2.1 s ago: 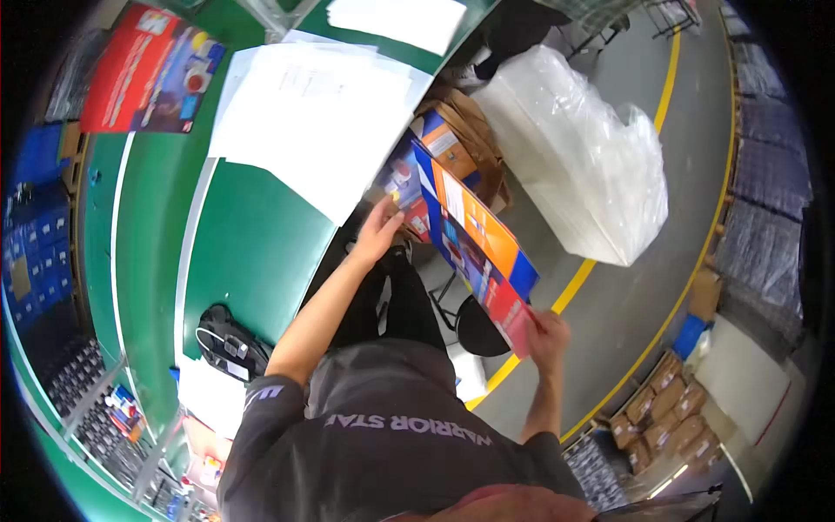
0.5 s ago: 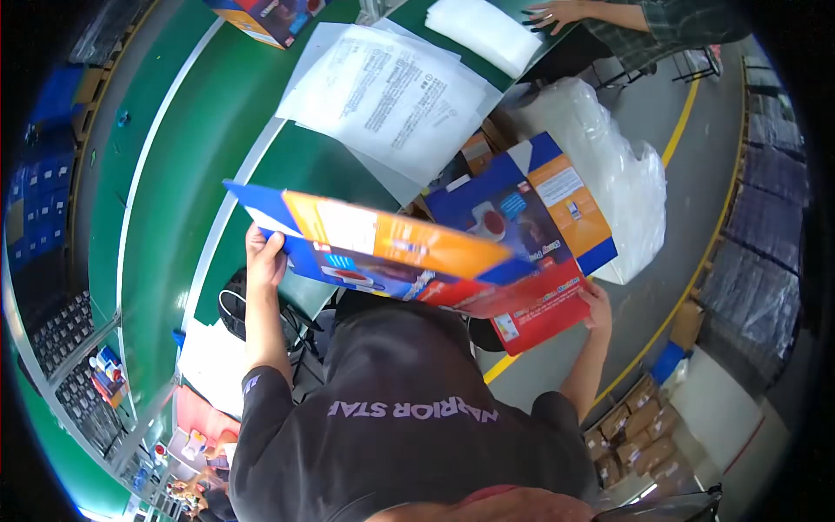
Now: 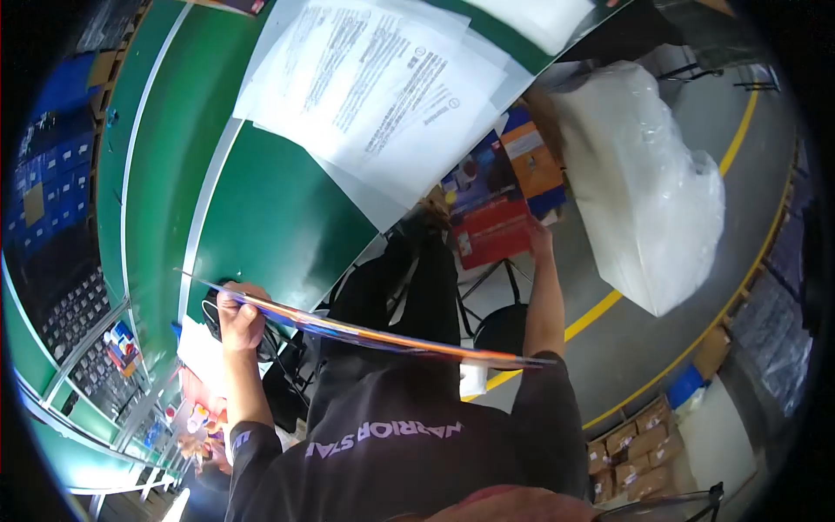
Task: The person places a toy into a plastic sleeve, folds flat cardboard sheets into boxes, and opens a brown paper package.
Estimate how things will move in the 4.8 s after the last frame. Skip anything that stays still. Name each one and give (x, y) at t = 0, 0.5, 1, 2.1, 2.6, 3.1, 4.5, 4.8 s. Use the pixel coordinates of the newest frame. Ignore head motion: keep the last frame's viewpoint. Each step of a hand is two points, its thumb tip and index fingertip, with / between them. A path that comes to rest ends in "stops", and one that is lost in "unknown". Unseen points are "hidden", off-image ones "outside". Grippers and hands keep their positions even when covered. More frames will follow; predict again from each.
blue, red and orange printed toy carton: (365, 337) (318, 326) outside (106, 462) (95, 444) (87, 449) (107, 391) (120, 385)
blue, red and orange printed toy carton: (500, 189) (481, 221) stops
left hand: (253, 309)/(246, 298) (227, 336)/(209, 325) outside (86, 433)/(54, 410) (70, 404)/(58, 393) (93, 444)/(53, 410) (119, 404)/(115, 381) (124, 400)/(125, 383)
right hand: (527, 223)/(527, 217) (563, 229)/(554, 209) unknown

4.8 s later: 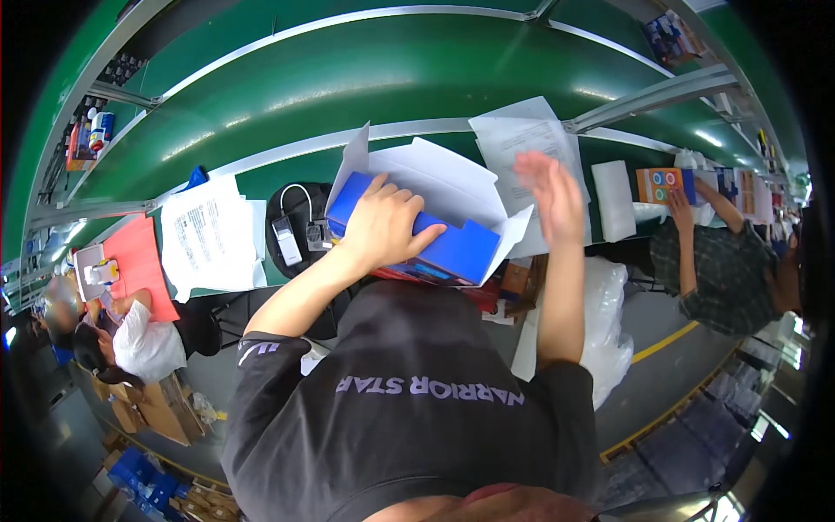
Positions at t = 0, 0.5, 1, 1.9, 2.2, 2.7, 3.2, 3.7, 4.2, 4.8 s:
blue, red and orange printed toy carton: (431, 215) (423, 216) (397, 223) (431, 235) (443, 262) (435, 246) (420, 248) (413, 256) stops
left hand: (438, 228)/(412, 213) (411, 214)/(412, 193) (339, 224)/(328, 173) (394, 240)/(396, 207) (416, 268)/(425, 234) (391, 247)/(397, 223) (382, 237)/(382, 203) (382, 237)/(378, 225) (390, 246)/(380, 217) (393, 246)/(384, 221)
right hand: (550, 165)/(528, 154) (457, 242)/(463, 203) (460, 224)/(480, 194) (446, 242)/(445, 227) (454, 247)/(453, 240) (481, 248)/(481, 235) (458, 240)/(473, 212) (460, 244)/(463, 232) (435, 255)/(450, 220) (447, 244)/(453, 224)

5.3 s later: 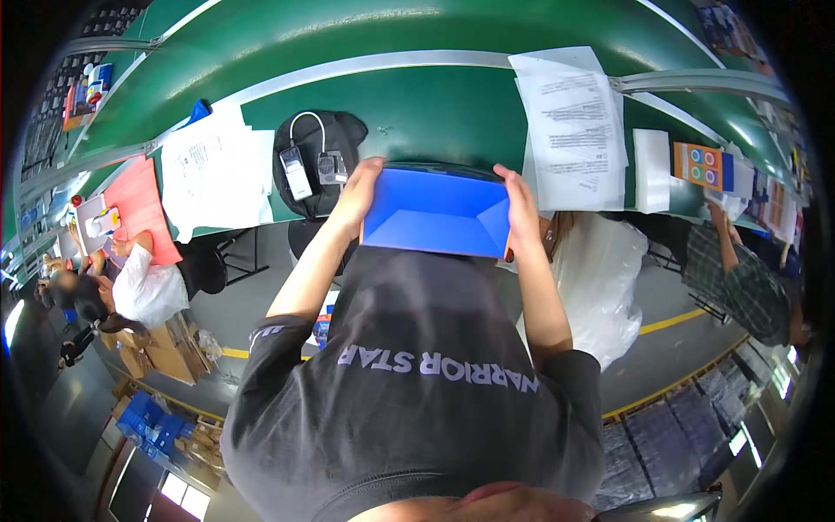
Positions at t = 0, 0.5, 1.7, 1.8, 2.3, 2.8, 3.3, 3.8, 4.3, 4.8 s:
blue, red and orange printed toy carton: (436, 210) (481, 139) (443, 184) (443, 182) (471, 156) outside outside stops
blue, red and orange printed toy carton: hidden hidden hidden hidden (501, 234) (501, 234) (501, 234) (501, 234) (509, 219) (510, 221)
left hand: (374, 163)/(383, 160) (375, 230)/(343, 156) (461, 206)/(463, 172) (459, 201)/(458, 171) (446, 190)/(458, 174) (405, 221)/(401, 197) (421, 218)/(422, 193) (465, 256)/(470, 249) (437, 241)/(435, 239) (446, 242)/(445, 239)
right hand: (515, 174)/(498, 170) (635, 218)/(609, 163) (519, 201)/(541, 169) (521, 200)/(541, 168) (559, 188)/(555, 177) outside (613, 64)/(616, 58) (488, 275)/(487, 274) (507, 250)/(506, 257) (509, 256)/(508, 255)

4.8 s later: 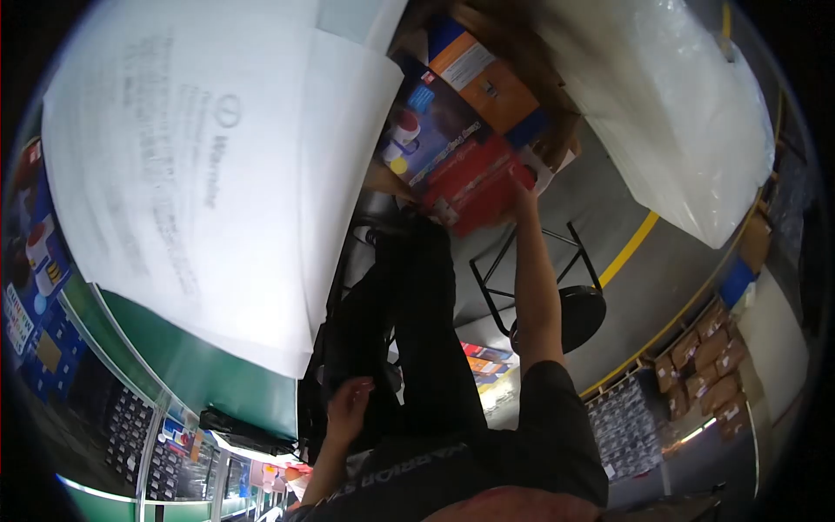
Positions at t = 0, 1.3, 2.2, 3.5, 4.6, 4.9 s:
blue, red and orange printed toy carton: (462, 133) (562, 440) (540, 419) hidden hidden hidden
blue, red and orange printed toy carton: hidden hidden (260, 415) outside stops
left hand: (366, 392)/(366, 380) (391, 431)/(410, 403) (276, 495)/(258, 472) unknown
right hand: (515, 174)/(516, 170) (662, 457)/(667, 433) (688, 463)/(696, 440) unknown

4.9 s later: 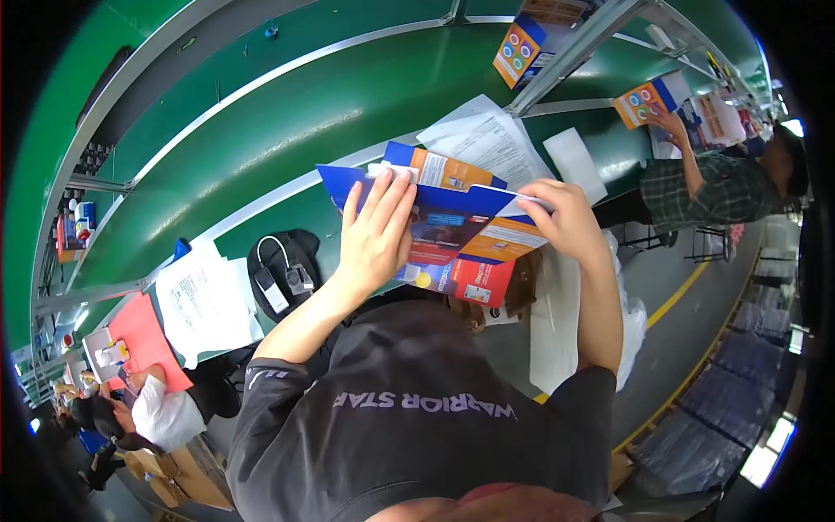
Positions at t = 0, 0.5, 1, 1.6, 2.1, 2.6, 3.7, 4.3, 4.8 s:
blue, red and orange printed toy carton: (444, 219) (442, 240) (433, 240) (410, 222) (416, 210) (401, 211) (390, 224) (377, 216) (359, 257)
left hand: (401, 223)/(415, 194) (416, 246)/(422, 235) (408, 289)/(415, 284) (429, 242)/(428, 228) (430, 226)/(429, 221) (394, 225)/(400, 203) (350, 207)/(349, 180) (334, 209)/(332, 185) (324, 255)/(312, 239)
right hand: (527, 201)/(528, 198) (518, 232)/(512, 224) (472, 197)/(476, 191) (430, 167)/(430, 161) (476, 158)/(473, 136) (454, 253)/(464, 215) (448, 201)/(448, 182) (431, 213)/(426, 189) (407, 239)/(399, 217)

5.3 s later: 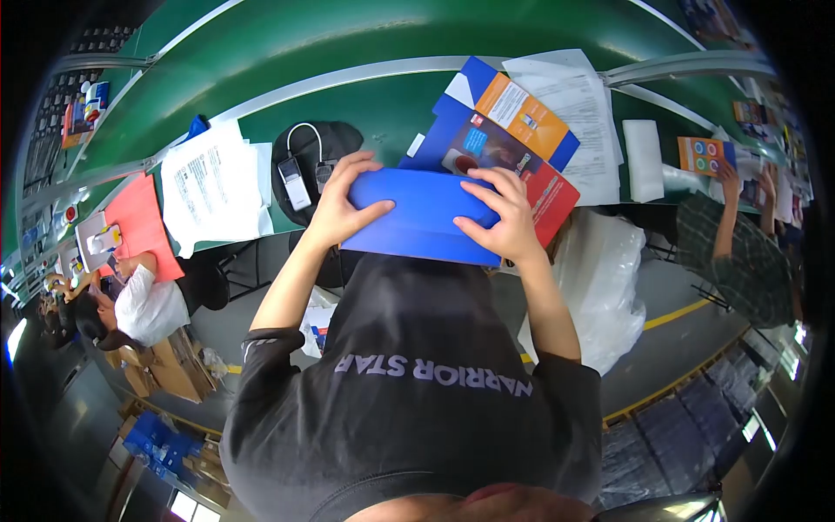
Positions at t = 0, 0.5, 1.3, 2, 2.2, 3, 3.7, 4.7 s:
blue, red and orange printed toy carton: (423, 217) (444, 230) (428, 221) (433, 249) (447, 202) (459, 153) (429, 132) outside
left hand: (390, 205)/(379, 167) (419, 214)/(411, 179) (398, 204)/(390, 173) (327, 217)/(344, 204) (297, 296)/(293, 235) (437, 165)/(451, 157) (442, 172)/(453, 161) (414, 215)/(414, 198)
right hand: (464, 220)/(471, 187) (468, 226)/(490, 192) (464, 213)/(481, 189) (535, 213)/(510, 209) (590, 269)/(587, 215) (522, 167)/(537, 143) (528, 171)/(538, 147) outside

